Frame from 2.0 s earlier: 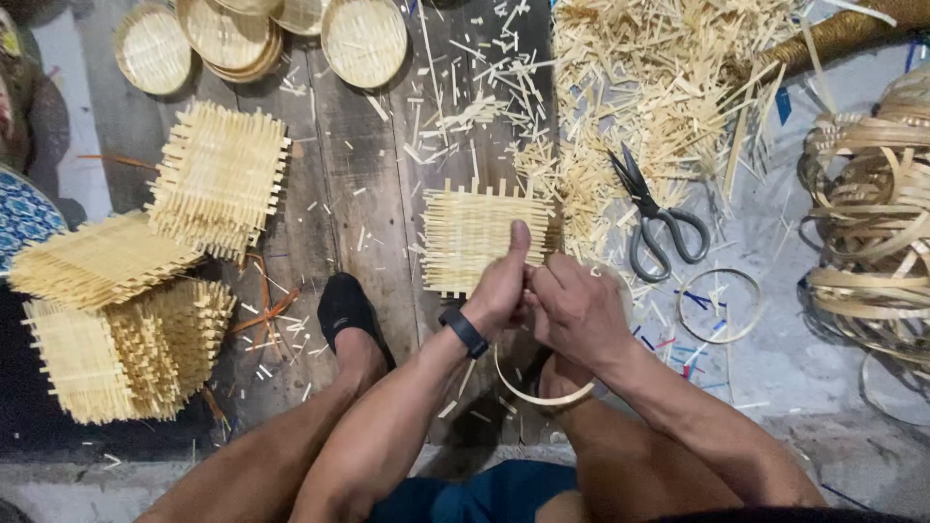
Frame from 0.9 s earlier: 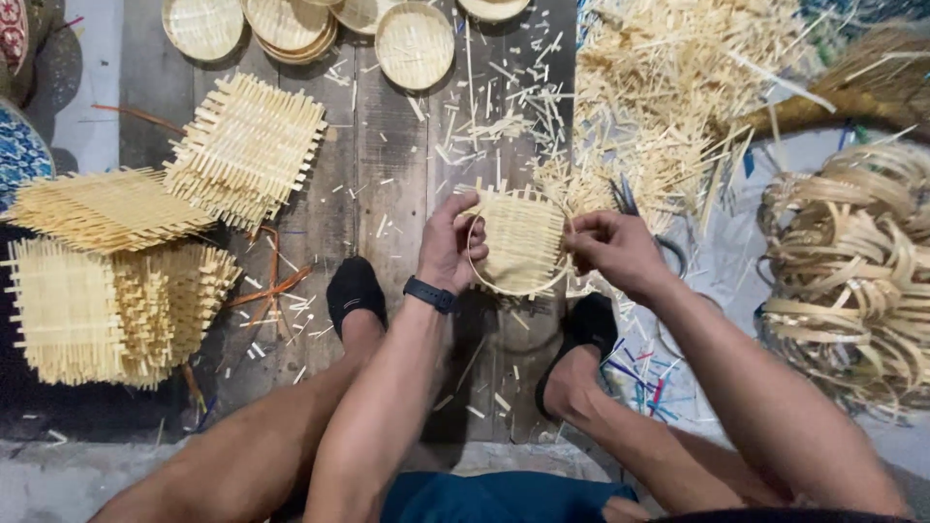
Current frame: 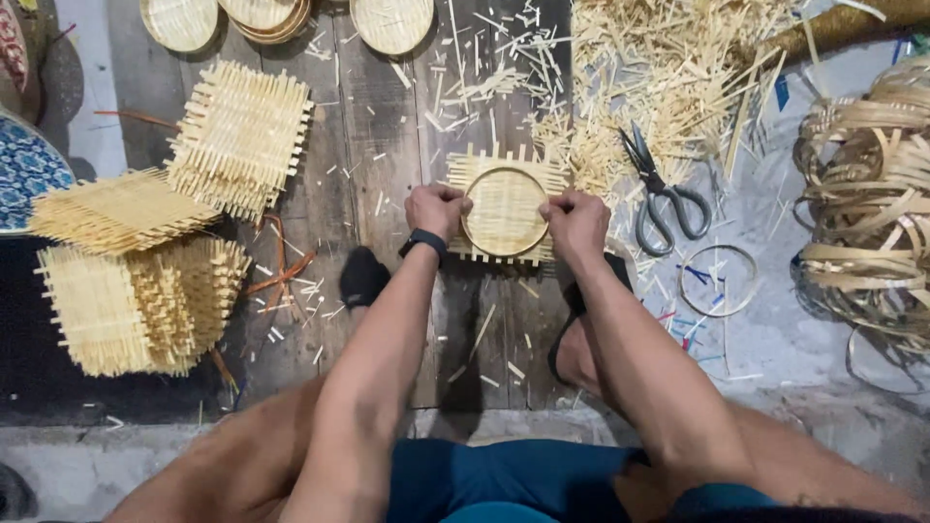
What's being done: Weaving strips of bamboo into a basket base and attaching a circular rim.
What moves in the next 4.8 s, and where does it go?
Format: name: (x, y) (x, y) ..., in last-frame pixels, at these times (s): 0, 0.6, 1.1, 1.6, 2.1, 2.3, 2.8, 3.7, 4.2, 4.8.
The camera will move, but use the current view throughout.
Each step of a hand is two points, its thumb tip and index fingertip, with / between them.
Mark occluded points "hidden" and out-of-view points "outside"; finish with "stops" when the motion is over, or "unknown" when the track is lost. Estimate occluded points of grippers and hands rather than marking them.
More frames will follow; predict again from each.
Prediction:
thin bamboo rim ring: (506, 212) (504, 221) (511, 234) (517, 223) (520, 210) (519, 216) (514, 210) (497, 230) (505, 217) (507, 202)
woven bamboo mat: (506, 208) (506, 208) (506, 208) (521, 217) (523, 204) (521, 207) (515, 208) (502, 237) (517, 223) (535, 201)
round wooden mold with block handle: hidden hidden hidden hidden hidden hidden hidden hidden (503, 227) (505, 201)
large black scissors: (655, 187) (655, 187) (655, 187) (655, 187) (655, 187) (655, 187) (655, 187) (655, 187) (655, 187) (653, 168)
left hand: (466, 202)/(458, 194) (467, 212)/(458, 203) (491, 193)/(489, 186) (521, 169)/(524, 165) (520, 172)/(520, 165) (517, 169)/(519, 165) (516, 165)/(509, 167) (524, 183)/(514, 177) (518, 199)/(519, 174) (524, 214)/(490, 167)
right hand: (545, 208)/(552, 201) (544, 213)/(553, 208) (530, 234)/(547, 229) (512, 258)/(505, 276) (510, 246)/(505, 261) (507, 250)/(500, 266) (554, 190)/(565, 191) (901, 181)/(927, 173) (919, 390)/(899, 378) (648, 224)/(668, 198)

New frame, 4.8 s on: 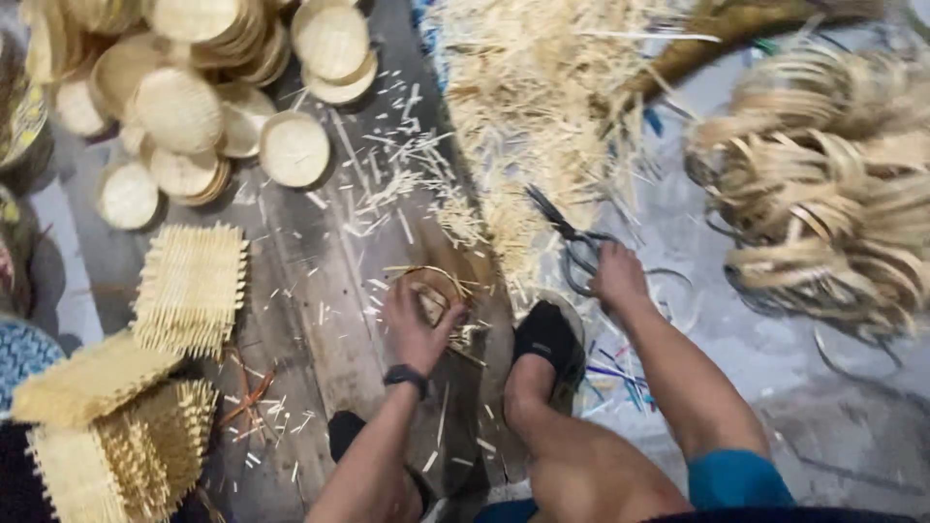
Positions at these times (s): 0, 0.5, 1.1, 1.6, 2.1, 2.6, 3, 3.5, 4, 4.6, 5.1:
thin bamboo rim ring: (432, 302) (450, 308) (450, 297) (446, 287) (437, 283) (448, 285) (454, 281) (459, 286) (457, 289) (458, 291) (462, 299)
woven bamboo mat: (434, 305) (453, 308) (453, 299) (447, 288) (438, 285) (450, 286) (454, 283) (459, 287) (457, 291) (458, 293) (462, 300)
round wooden mold with block handle: (430, 302) (448, 306) (449, 296) (448, 286) (440, 283) (450, 282) (456, 283) (463, 287) (458, 290) (459, 292) (461, 301)
large black scissors: (571, 237) (549, 292) (512, 283) (521, 268) (511, 261) (501, 262) (508, 261) (513, 262) (519, 263) (518, 262) (566, 234)
left hand: (452, 308)/(408, 277) (463, 313)/(460, 281) (461, 305)/(425, 274) (452, 310)/(446, 264) (470, 297)/(440, 256) (467, 304)/(466, 269) (475, 302)/(443, 256) (460, 317)/(462, 265) (470, 314)/(471, 281) (461, 335)/(479, 289) (439, 258)/(433, 258)
right hand: (594, 283)/(605, 255) (563, 317)/(573, 300) (545, 298)/(557, 282) (546, 287)/(568, 276) (535, 280)/(554, 261) (524, 288)/(548, 262) (539, 285)/(556, 264) (539, 284)/(559, 266) (550, 281)/(565, 269) (556, 279)/(566, 267) (575, 274)/(595, 235)

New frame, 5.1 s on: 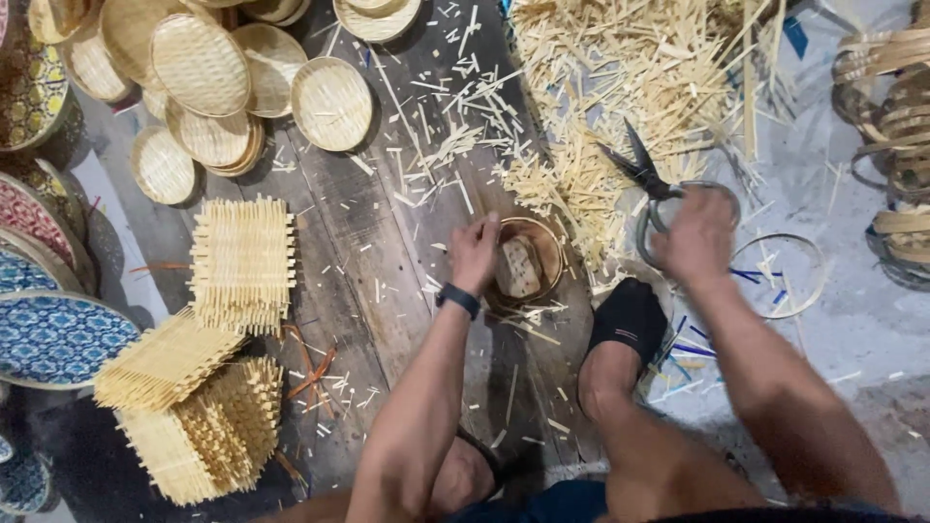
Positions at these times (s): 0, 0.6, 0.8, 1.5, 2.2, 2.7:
thin bamboo rim ring: (523, 260) (526, 267) (522, 266) (521, 263) (534, 266) (500, 269)
woven bamboo mat: (523, 261) (526, 268) (522, 267) (521, 264) (532, 264) (500, 269)
round wooden mold with block handle: (522, 263) (524, 270) (521, 262) (527, 263) (551, 284) (579, 277)
left hand: (498, 215)/(489, 213) (502, 232)/(505, 230) (479, 256)/(495, 257) (493, 282)/(495, 269) (524, 264)/(516, 238) (478, 224)/(484, 242)
right hand: (657, 233)/(688, 188) (561, 265)/(564, 266) (559, 278)/(557, 283) (558, 268)/(563, 268) (535, 309)/(556, 269) (584, 297)/(591, 268)

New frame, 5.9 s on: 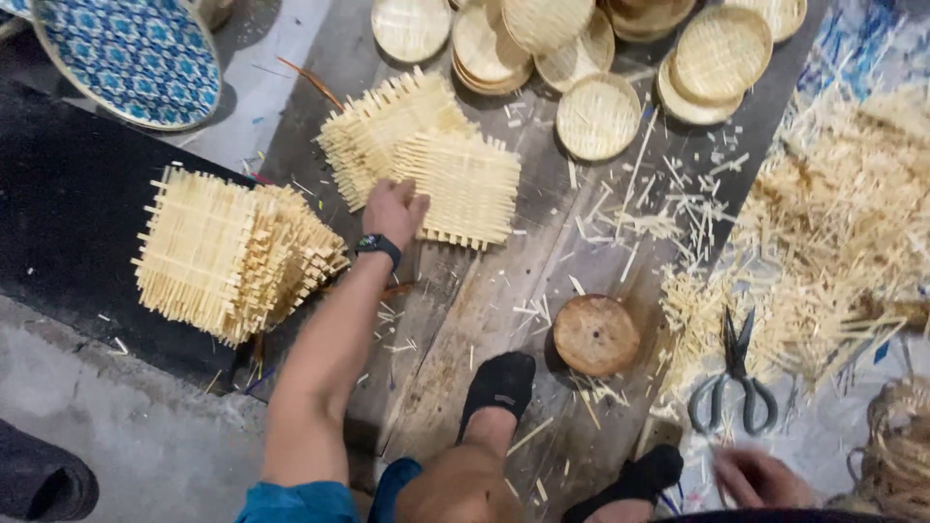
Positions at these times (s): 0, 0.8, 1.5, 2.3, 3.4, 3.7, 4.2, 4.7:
woven bamboo mat: (456, 187) (609, 312) stops
thin bamboo rim ring: (777, 473) (777, 473) (777, 473) (777, 473) (631, 423) (624, 401) (615, 354) (614, 351)
left hand: (427, 198)/(412, 179) (557, 288)/(545, 272) (567, 304)/(537, 279) (564, 346)/(564, 337) (673, 307)/(649, 364) (646, 302)/(635, 349) (628, 292)/(624, 310) (623, 295)/(606, 308)
right hand: (702, 441)/(712, 429) (654, 334)/(642, 325) (634, 329)/(646, 323) (745, 403)/(757, 402) (660, 369)/(664, 362) (663, 358)/(678, 348) (708, 334)/(692, 361) (696, 325)/(693, 356)

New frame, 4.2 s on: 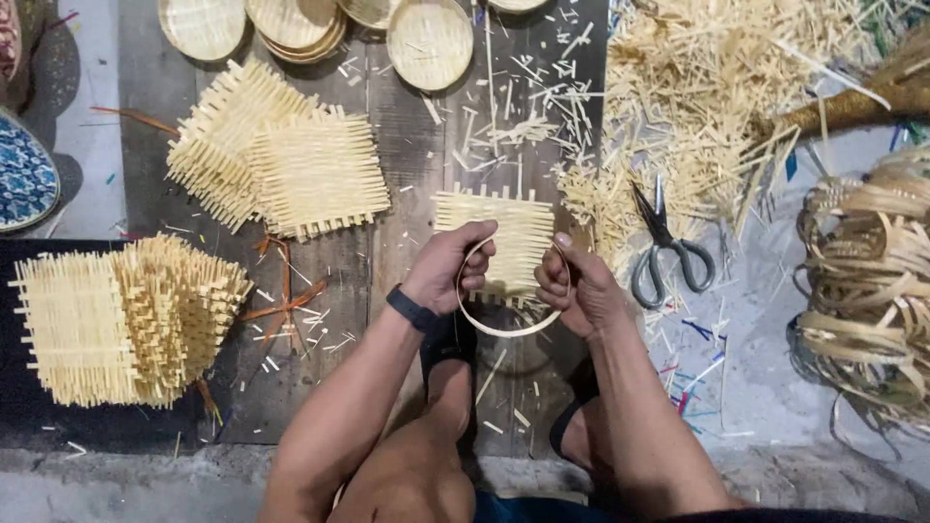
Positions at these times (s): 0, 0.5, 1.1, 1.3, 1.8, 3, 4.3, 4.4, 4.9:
woven bamboo mat: (494, 241) (494, 241) (494, 241) (494, 241) (494, 241) (507, 269) (498, 246) (495, 261) (475, 260)
thin bamboo rim ring: (513, 283) (511, 280) (496, 264) (488, 251) (489, 253) (501, 273) (499, 250) (497, 263) (476, 262)
left hand: (484, 222)/(487, 241) (482, 227)/(469, 246) (453, 235)/(446, 219) (446, 239)/(443, 229) (448, 241)/(441, 236) (508, 221)/(507, 222) (506, 201)/(491, 210) (506, 204)/(495, 198) (449, 240)/(446, 244)
right hand: (566, 236)/(563, 267) (554, 231)/(564, 262) (538, 249)/(541, 244) (529, 248)/(534, 244) (530, 247)/(535, 242) (530, 262)/(538, 260) (526, 232)/(536, 239) (532, 214)/(539, 217) (456, 219)/(478, 222)

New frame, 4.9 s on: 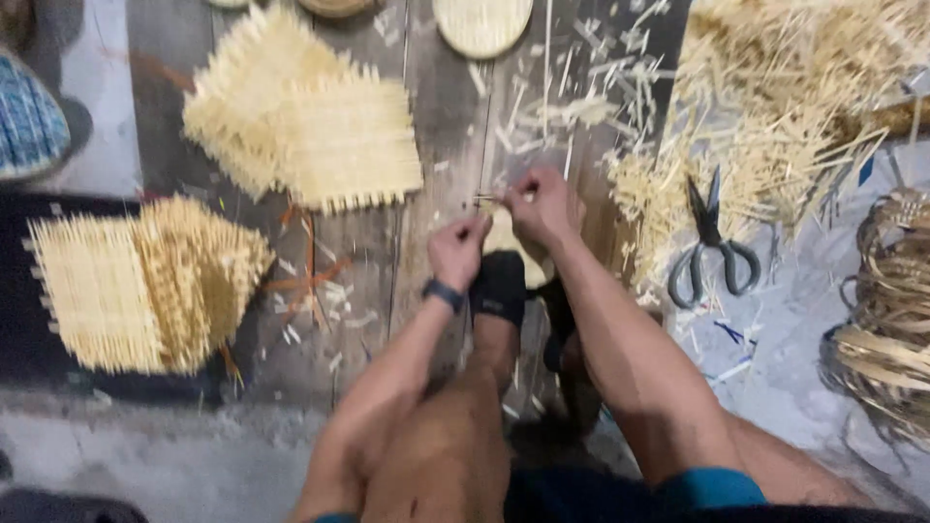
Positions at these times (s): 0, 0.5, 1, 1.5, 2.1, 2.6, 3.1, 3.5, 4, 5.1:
round wooden mold with block handle: hidden hidden (575, 211) (597, 204) (580, 210) (612, 213) (610, 215) (608, 206) stops
large black scissors: (709, 238) (709, 238) (708, 243) (715, 262) (645, 273) (662, 251) (675, 247) (673, 239) (672, 239) (659, 227)
woven bamboo mat: (513, 244) (544, 239) (572, 214) (600, 206) (584, 213) (614, 216) (610, 218) (606, 209) stops
thin bamboo rim ring: (513, 245) (544, 240) (573, 212) (597, 204) (580, 209) (612, 212) (610, 214) (608, 206) stops
left hand: (486, 219)/(481, 223) (545, 213)/(546, 189) (582, 254)/(593, 231) (604, 229)/(623, 192) (584, 237)/(582, 179) (611, 247)/(632, 194) (599, 240)/(643, 204) (603, 251)/(643, 214) (619, 246)/(633, 179) (614, 240)/(632, 196)
right hand: (498, 199)/(520, 203) (821, 193)/(805, 205) (706, 277)/(746, 258) (688, 283)/(700, 286) (623, 263)/(632, 281) (671, 270)/(699, 265) (692, 259)/(710, 252) (687, 251)/(706, 249) (683, 253)/(706, 251) (668, 245)/(700, 231)

